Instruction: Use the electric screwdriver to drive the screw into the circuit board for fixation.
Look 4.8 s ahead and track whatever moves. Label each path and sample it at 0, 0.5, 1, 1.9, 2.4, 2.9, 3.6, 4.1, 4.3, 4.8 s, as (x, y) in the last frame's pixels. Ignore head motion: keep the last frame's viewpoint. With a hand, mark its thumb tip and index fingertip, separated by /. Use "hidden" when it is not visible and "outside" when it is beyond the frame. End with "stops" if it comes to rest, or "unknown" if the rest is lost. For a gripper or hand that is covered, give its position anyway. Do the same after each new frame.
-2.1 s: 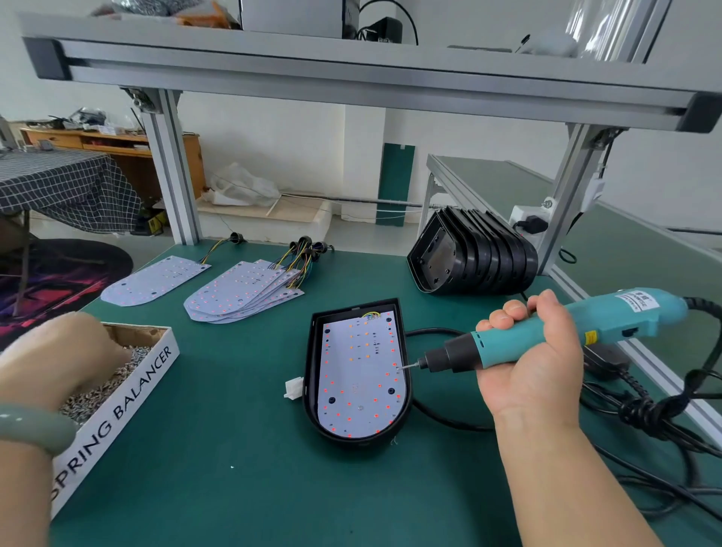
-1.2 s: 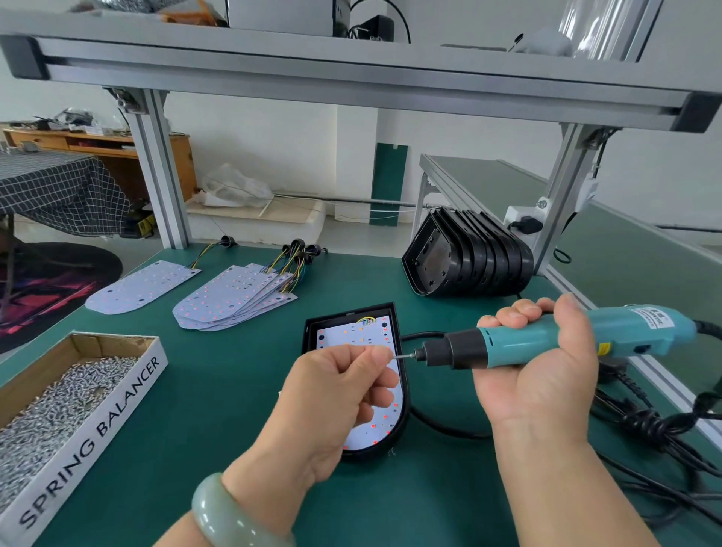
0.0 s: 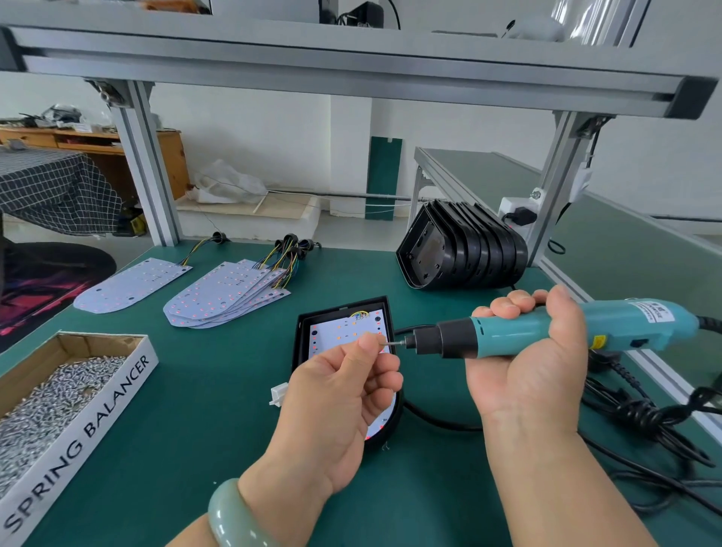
teal electric screwdriver: (551, 329) (549, 333) (547, 335) (570, 322) (505, 267) (497, 266) (455, 248) (562, 318) (554, 340) (561, 344)
black enclosure with fitted LED board: (349, 370) (349, 370) (349, 370) (356, 391) (358, 393) (359, 393) (360, 392) (352, 394) stops
small silver screw: (384, 344) (393, 347) (391, 340) (403, 349) (398, 355) (394, 355) hidden hidden hidden hidden
left hand: (373, 335)/(389, 346) (384, 344)/(390, 345) (386, 347)/(398, 336) (354, 388)/(311, 373) (356, 387)/(309, 369) (357, 386)/(311, 367) (360, 385)/(309, 364) (354, 378)/(301, 356) (255, 325)/(242, 332) (90, 383)/(104, 387)
right hand: (545, 282)/(540, 301) (542, 285)/(537, 304) (545, 284)/(538, 307) (536, 283)/(542, 296) (461, 256)/(474, 263) (452, 258)/(466, 263) (413, 253)/(426, 257) (527, 278)/(531, 294) (531, 297)/(527, 314) (542, 298)/(534, 314)

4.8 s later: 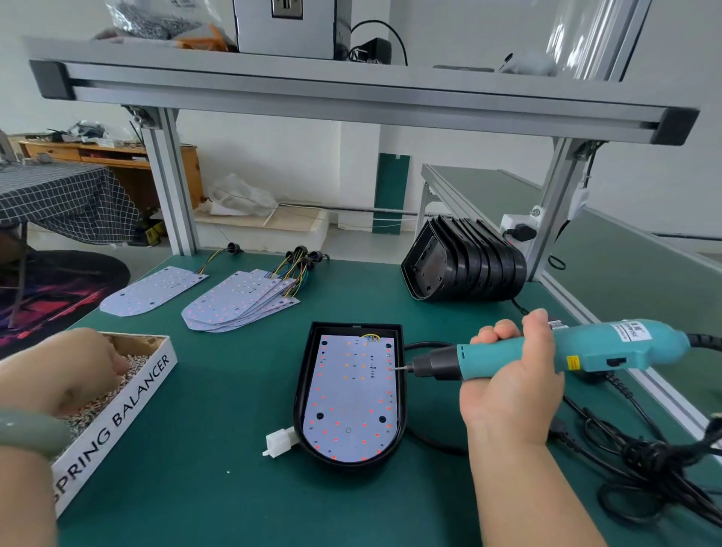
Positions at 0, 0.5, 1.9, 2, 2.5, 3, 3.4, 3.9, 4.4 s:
teal electric screwdriver: (549, 351) (548, 350) (546, 354) (552, 354) (529, 299) (432, 267) (392, 240) (383, 243) (481, 279)
small silver screw: hidden hidden (397, 358) (387, 358) (367, 344) (334, 345) hidden hidden hidden
left hand: (115, 379)/(127, 383) (188, 318)/(194, 298) (395, 344)/(396, 362) (363, 329)/(351, 331) (356, 394)/(323, 394) (360, 393)/(327, 381) (363, 390)/(325, 376) (362, 391)/(326, 379) (360, 391)/(326, 382)
right hand: (532, 308)/(525, 322) (530, 307)/(521, 322) (541, 306)/(532, 323) (546, 306)/(535, 324) (489, 262)/(494, 278) (395, 246)/(403, 258) (346, 240)/(357, 246) (339, 245)/(355, 251) (434, 259)/(451, 265)

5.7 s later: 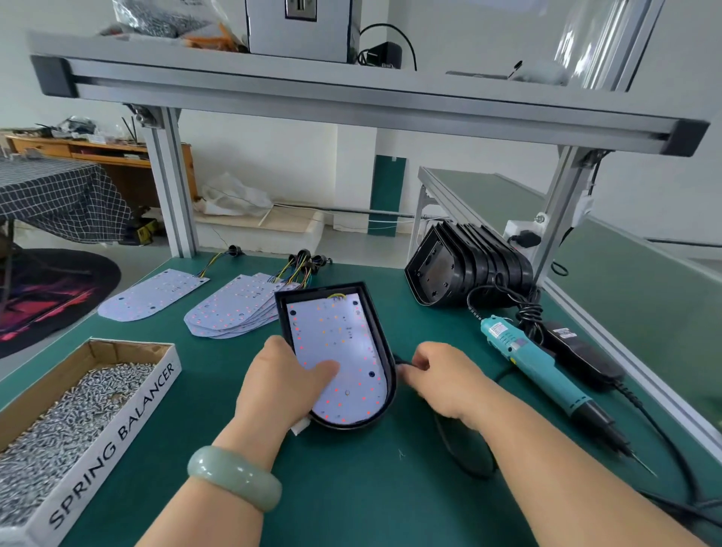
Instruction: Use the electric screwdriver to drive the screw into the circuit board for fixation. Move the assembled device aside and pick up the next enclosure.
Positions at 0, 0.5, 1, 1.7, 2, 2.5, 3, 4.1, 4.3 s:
black enclosure with fitted LED board: (337, 355) (379, 359) hidden hidden hidden hidden hidden hidden hidden
black plastic enclosure: (433, 266) (433, 266) (433, 266) (433, 266) (433, 266) (433, 266) (433, 266) (417, 348) (421, 360)
left hand: (329, 360)/(300, 360) (341, 324)/(329, 334) unknown
right hand: (391, 360)/(410, 372) (409, 375)/(402, 359) unknown

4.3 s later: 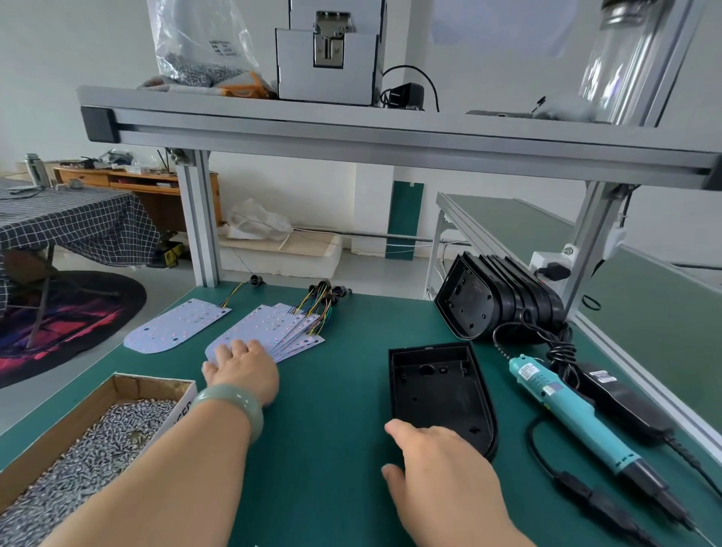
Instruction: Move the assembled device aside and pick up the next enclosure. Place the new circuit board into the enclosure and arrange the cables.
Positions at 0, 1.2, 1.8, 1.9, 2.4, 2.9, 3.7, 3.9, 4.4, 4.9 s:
black plastic enclosure: (441, 400) (441, 400) (441, 400) (441, 400) (441, 400) (441, 400) (441, 400) (464, 426) (502, 390) (502, 387)
white LED circuit board with cable: (248, 334) (476, 392) (408, 481) (436, 459) (524, 370) (434, 397) (369, 397) (354, 374) (361, 410) (334, 390)
left hand: (259, 363)/(247, 341) (462, 425)/(458, 384) (339, 347)/(350, 335) (335, 347)/(330, 347) (309, 366)/(306, 377) (313, 347)/(312, 367) (337, 354)/(355, 358) (317, 336)/(331, 338) (340, 353)/(353, 361) (314, 328)/(322, 333)
right hand: (377, 443)/(381, 411) (488, 388)/(476, 372) (445, 479)/(421, 455) (469, 467)/(450, 433) (545, 379)/(544, 343) (450, 394)/(438, 371) (480, 367)/(501, 345) (480, 421)/(481, 435) (506, 405)/(510, 365) (494, 382)/(498, 341)

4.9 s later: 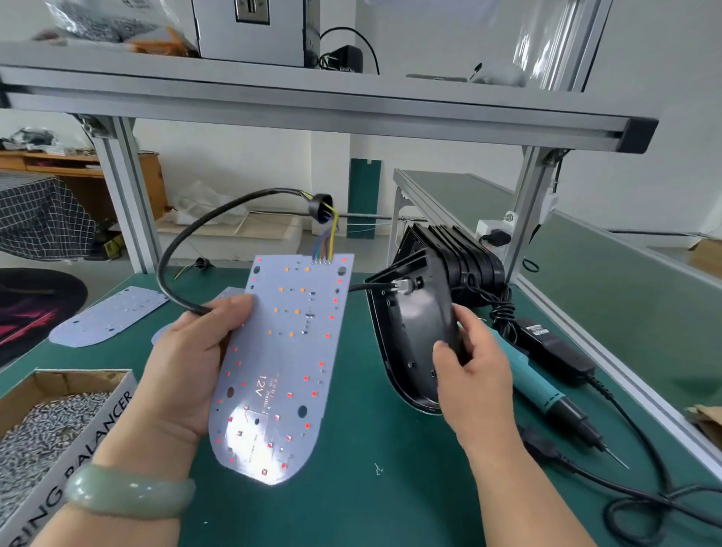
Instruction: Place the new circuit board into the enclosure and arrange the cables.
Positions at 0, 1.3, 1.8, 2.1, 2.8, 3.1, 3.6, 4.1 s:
black plastic enclosure: (415, 333) (331, 360) (336, 369) (267, 336) (352, 412) (311, 368) (349, 391) (372, 386)
white LED circuit board with cable: (283, 364) (323, 359) (321, 364) (254, 335) (336, 405) (300, 360) (338, 391) (334, 381)
left hand: (253, 302)/(261, 307) (311, 333)/(324, 344) (302, 331)/(322, 337) (239, 302)/(256, 315) (341, 374)/(349, 379) (289, 329)/(305, 338) (330, 356)/(319, 378) (327, 333)/(347, 357)
right hand: (437, 341)/(439, 302) (394, 335)/(351, 336) (399, 339)/(387, 348) (434, 349)/(433, 342) (368, 342)/(325, 342) (447, 356)/(457, 344) (365, 386)/(339, 373) (410, 347)/(410, 358)

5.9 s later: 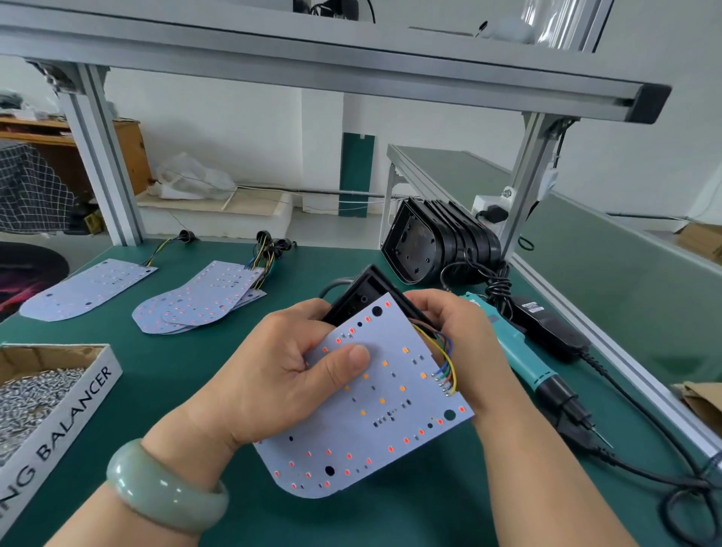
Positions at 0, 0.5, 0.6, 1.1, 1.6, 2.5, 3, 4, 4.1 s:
black plastic enclosure: (367, 327) (375, 333) (375, 333) (378, 337) (390, 386) (331, 345) (360, 334) (346, 357) (346, 358)
white LED circuit board with cable: (361, 400) (366, 412) (369, 413) (368, 417) (353, 393) (324, 338) (357, 334) (343, 358) (343, 359)
left hand: (372, 352)/(321, 388) (383, 367)/(343, 393) (385, 367)/(339, 396) (384, 371)/(332, 392) (349, 333)/(342, 368) (307, 274)/(294, 323) (350, 301)/(293, 254) (334, 290)/(320, 287) (342, 293)/(319, 283)

